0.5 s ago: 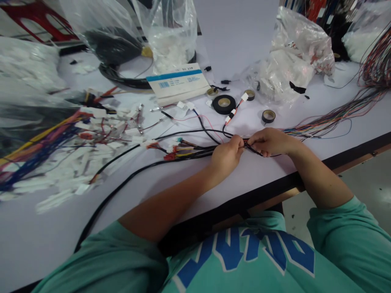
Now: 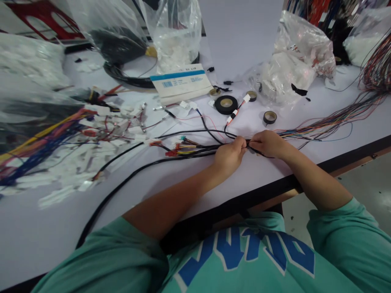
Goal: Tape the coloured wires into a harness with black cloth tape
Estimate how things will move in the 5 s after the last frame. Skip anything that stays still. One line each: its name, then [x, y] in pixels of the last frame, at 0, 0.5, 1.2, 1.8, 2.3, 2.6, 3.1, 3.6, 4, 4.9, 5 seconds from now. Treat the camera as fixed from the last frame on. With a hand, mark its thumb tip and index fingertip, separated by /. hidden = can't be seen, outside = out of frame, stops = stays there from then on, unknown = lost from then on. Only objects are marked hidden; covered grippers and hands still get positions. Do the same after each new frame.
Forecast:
left hand: [243, 148]/[243, 148] [237, 143]/[235, 136] [236, 140]/[234, 138] [237, 140]/[234, 138] [236, 140]/[234, 138] [237, 139]/[234, 138] [236, 141]/[233, 139] [230, 135]/[235, 135] [217, 134]/[222, 133] [228, 152]/[228, 149] [228, 152]/[228, 150]
right hand: [251, 145]/[254, 152] [255, 149]/[253, 149] [254, 143]/[252, 139] [255, 139]/[256, 138] [258, 133]/[269, 135] [266, 114]/[276, 124] [290, 90]/[293, 112] [283, 115]/[291, 121] [281, 117]/[287, 124] [286, 112]/[286, 120] [286, 109]/[288, 117]

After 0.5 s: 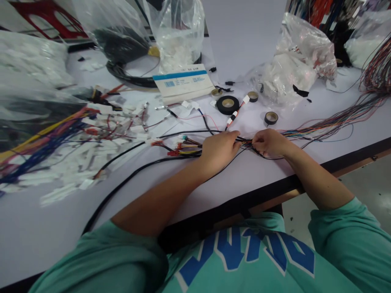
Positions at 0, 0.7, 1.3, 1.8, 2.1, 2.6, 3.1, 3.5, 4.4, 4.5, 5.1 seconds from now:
coloured wire harness with black branches: [247, 142] [247, 141] [248, 140] [248, 140] [249, 140] [250, 139] [250, 139] [249, 139] [249, 144] [249, 144] [255, 145]
left hand: [238, 143]/[236, 136] [238, 140]/[235, 138] [238, 140]/[236, 138] [238, 140]/[235, 138] [238, 140]/[235, 138] [237, 141]/[234, 140] [231, 135]/[236, 135] [218, 134]/[224, 133] [230, 152]/[229, 149] [229, 152]/[229, 150] [253, 148]/[256, 142]
right hand: [257, 149]/[254, 149] [255, 144]/[253, 140] [257, 140]/[257, 138] [259, 134]/[270, 136] [268, 115]/[278, 125] [292, 91]/[295, 114] [284, 116]/[292, 122] [283, 118]/[288, 124] [287, 113]/[288, 121] [288, 110]/[290, 118] [280, 113]/[283, 123]

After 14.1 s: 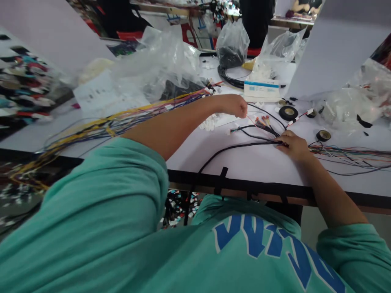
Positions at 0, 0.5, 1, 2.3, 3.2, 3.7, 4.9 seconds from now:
coloured wire harness with black branches: [283, 143] [289, 139] [292, 139] [286, 143] [288, 144] [287, 145] [292, 142]
left hand: [245, 118]/[245, 120] [237, 136]/[237, 139] [244, 133]/[246, 123] [262, 121]/[262, 120] [273, 119]/[270, 120] [276, 141]/[277, 143] [271, 141]/[274, 138]
right hand: [278, 146]/[274, 142] [285, 138]/[284, 136] [288, 136]/[289, 135] [281, 136]/[280, 134] [285, 136]/[287, 136] [285, 137]/[287, 137] [282, 136]/[286, 136]

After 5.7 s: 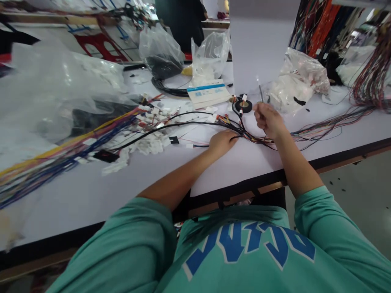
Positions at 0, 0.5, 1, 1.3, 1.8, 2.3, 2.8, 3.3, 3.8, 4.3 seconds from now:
left hand: [237, 139]/[240, 139] [236, 138]/[238, 137] [237, 138]/[239, 138] [239, 139]/[237, 138] [261, 153]/[262, 146] [267, 154]/[270, 146] [250, 157]/[246, 158] [200, 165]/[198, 170] [202, 151]/[203, 154] [194, 126]/[198, 122]
right hand: [257, 102]/[252, 110] [189, 170]/[197, 179] [236, 141]/[228, 130] [270, 149]/[265, 144] [268, 144]/[264, 141] [266, 142]/[267, 144] [266, 141]/[268, 142] [270, 141]/[268, 142] [226, 154]/[220, 155] [229, 147]/[222, 145]

